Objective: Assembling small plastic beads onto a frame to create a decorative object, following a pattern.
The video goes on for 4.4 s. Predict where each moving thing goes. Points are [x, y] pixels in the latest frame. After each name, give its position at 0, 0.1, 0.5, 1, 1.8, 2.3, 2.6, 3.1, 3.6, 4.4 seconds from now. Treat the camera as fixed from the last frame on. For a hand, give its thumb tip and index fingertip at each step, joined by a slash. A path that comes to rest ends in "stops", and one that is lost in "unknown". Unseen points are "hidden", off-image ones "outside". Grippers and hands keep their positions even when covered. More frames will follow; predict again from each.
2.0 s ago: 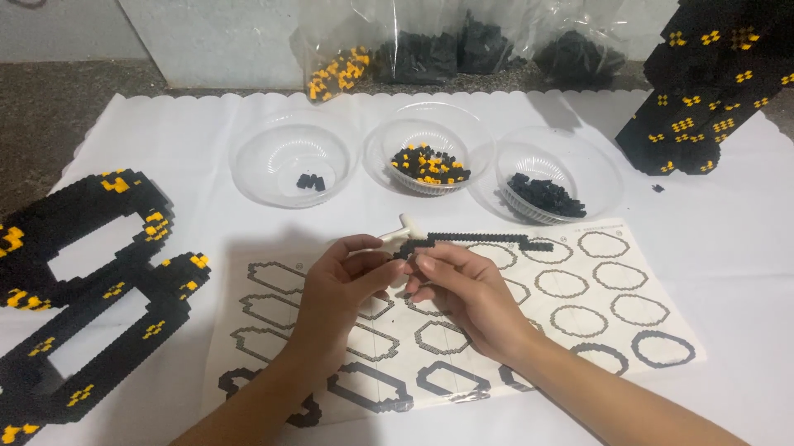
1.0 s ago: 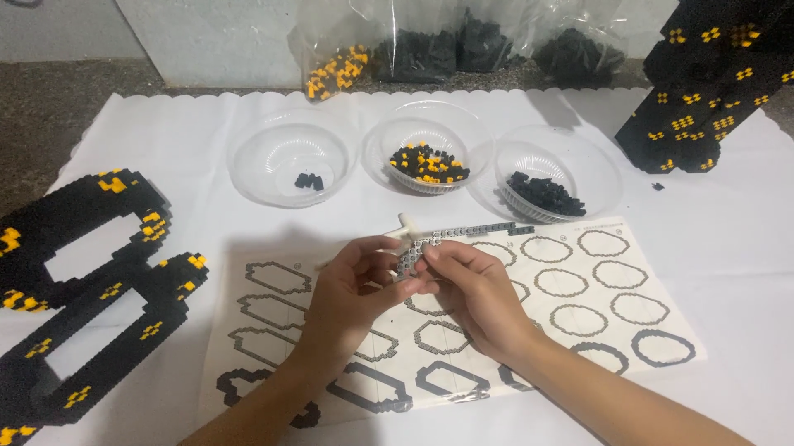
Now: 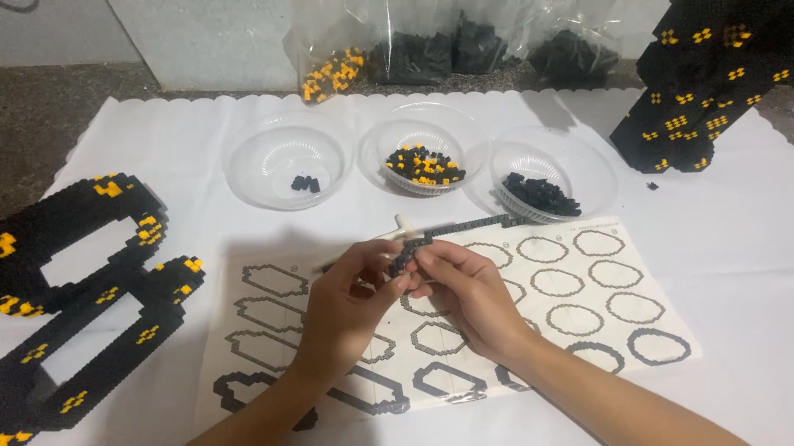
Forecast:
long black bead strip: [459, 227] [460, 227] [461, 229] [462, 232] [462, 231] [461, 233] [465, 235] [463, 229] [486, 222] [474, 238]
left hand: [399, 281]/[399, 253] [403, 283]/[402, 245] [404, 283]/[405, 246] [402, 281]/[404, 254] [408, 280]/[401, 261] [410, 280]/[393, 263] [409, 278]/[391, 273] [411, 277]/[394, 275] [372, 256]/[364, 244] [325, 283]/[341, 263]
right hand: [421, 256]/[410, 268] [421, 256]/[410, 269] [421, 257]/[412, 271] [420, 255]/[415, 272] [420, 254]/[415, 270] [420, 255]/[412, 270] [424, 253]/[413, 265] [424, 252]/[418, 268] [448, 233]/[431, 243] [424, 249]/[411, 251]

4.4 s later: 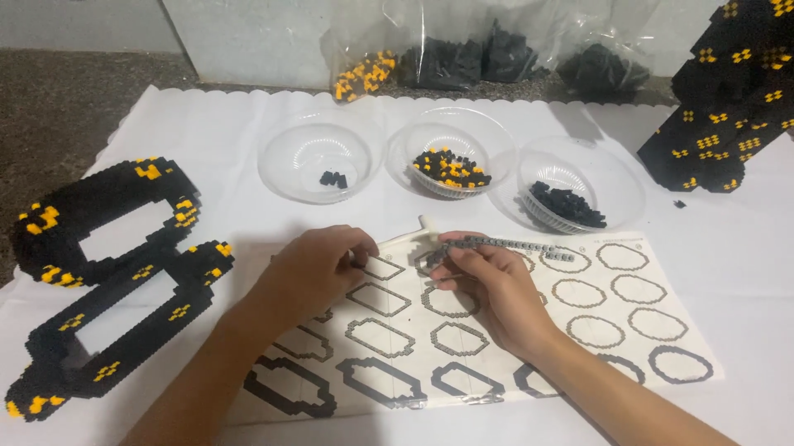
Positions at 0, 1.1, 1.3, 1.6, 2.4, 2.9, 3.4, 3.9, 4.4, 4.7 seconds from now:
long black bead strip: [502, 243] [525, 241] [526, 240] [525, 239] [543, 248] [511, 223] [506, 218] [510, 235] [509, 242] [511, 241]
left hand: [352, 276]/[368, 258] [492, 186]/[517, 173] [523, 203]/[556, 190] [576, 218]/[624, 206] [582, 198]/[587, 197] [479, 223]/[457, 210] [412, 231]/[397, 231] [417, 239]/[407, 240] [410, 235]/[419, 227] [420, 249]/[425, 238]
right hand: [452, 250]/[438, 251] [472, 243]/[450, 242] [471, 241]/[449, 241] [477, 241]/[451, 242] [480, 266]/[464, 246] [469, 245]/[450, 236] [451, 242]/[435, 245] [452, 255]/[440, 262] [462, 247]/[447, 254] [462, 246]/[447, 247]

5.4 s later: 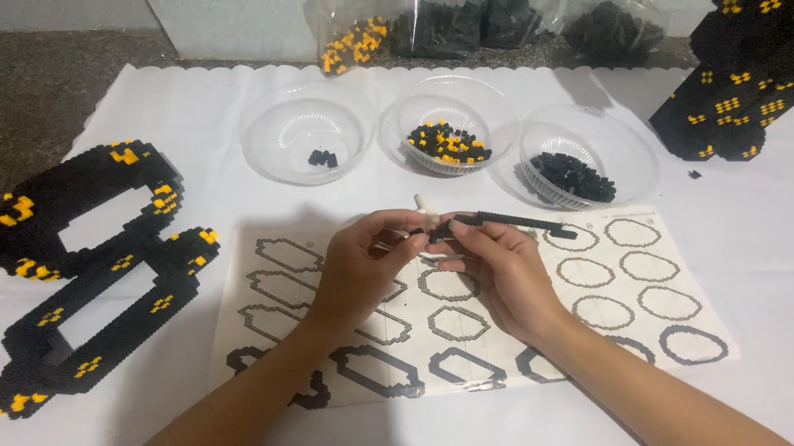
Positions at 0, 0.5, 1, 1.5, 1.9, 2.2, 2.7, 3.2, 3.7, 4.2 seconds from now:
small black bead block: [416, 232] [419, 238] [419, 235] [419, 232] [419, 232] [419, 232] [437, 240] stops
left hand: [422, 239]/[420, 221] [425, 246]/[422, 218] [423, 238]/[429, 223] [419, 241]/[421, 226] [421, 242]/[422, 225] [421, 242]/[421, 227] [428, 249]/[429, 234] stops
right hand: [454, 227]/[439, 236] [451, 227]/[437, 234] [460, 224]/[444, 228] [459, 225]/[447, 226] stops

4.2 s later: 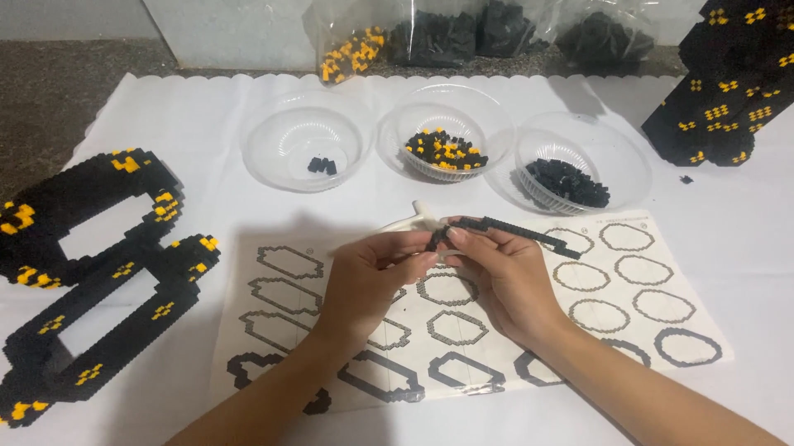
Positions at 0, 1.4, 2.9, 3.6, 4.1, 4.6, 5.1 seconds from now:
right hand: [453, 236]/[449, 231] [457, 229]/[441, 234] [449, 231]/[434, 241] [456, 226]/[437, 236] [451, 229]/[436, 242] stops

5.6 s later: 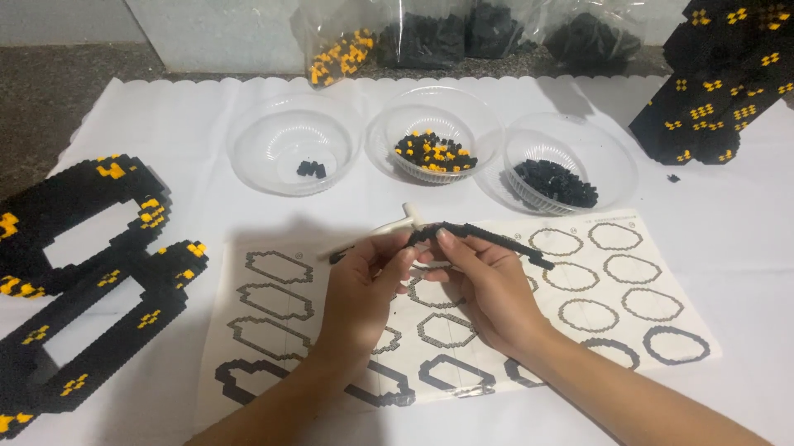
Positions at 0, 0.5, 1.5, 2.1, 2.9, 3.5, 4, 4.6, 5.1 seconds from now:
long black bead strip: [486, 235] [494, 248] [493, 247] [486, 230] [489, 226] [488, 214] [489, 215] [470, 195] [464, 192]
left hand: [407, 254]/[408, 247] [411, 258]/[413, 250] [419, 258]/[417, 253] [424, 262]/[407, 244] [421, 260]/[397, 251] [412, 249]/[403, 235] [419, 257]/[407, 238] [418, 255]/[400, 241] [411, 251]/[399, 225]
right hand: [438, 231]/[421, 245] [430, 241]/[419, 250] [435, 247]/[427, 260] [431, 247]/[419, 240] [433, 244]/[425, 235] [443, 242]/[433, 236] [439, 245]/[438, 237] [429, 263]/[428, 236] [425, 272]/[421, 231]

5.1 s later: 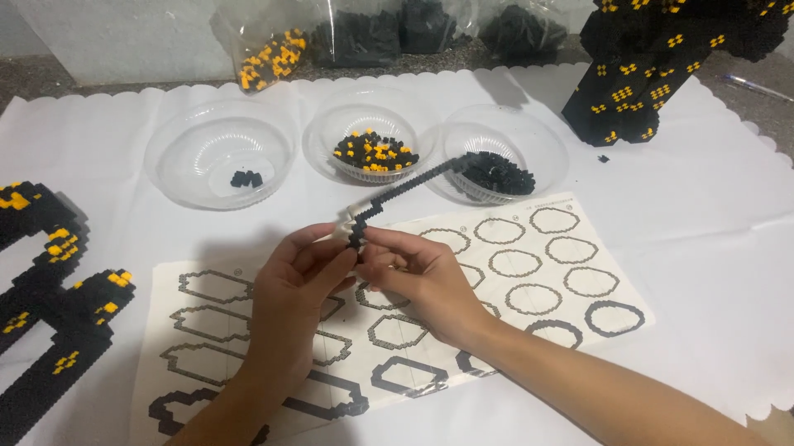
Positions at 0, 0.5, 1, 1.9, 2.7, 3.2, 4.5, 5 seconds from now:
long black bead strip: [398, 191] [395, 188] [342, 163] [348, 169] [346, 169] [356, 167] [370, 164] [350, 149]
tiny black bead: hidden hidden hidden hidden [361, 164] [376, 227] [387, 229] hidden
left hand: [350, 257]/[336, 231] [356, 254]/[354, 237] [303, 248]/[312, 242] [304, 246]/[315, 238] [301, 246]/[311, 236] [312, 246]/[320, 237] [333, 245]/[338, 235] [312, 239]/[319, 232]
right hand: [367, 277]/[360, 235] [366, 273]/[360, 230] [394, 202]/[375, 189] [368, 178]/[360, 171] [369, 172]/[368, 166] [382, 237]/[374, 230] [397, 234]/[388, 239] [379, 180]/[366, 173]

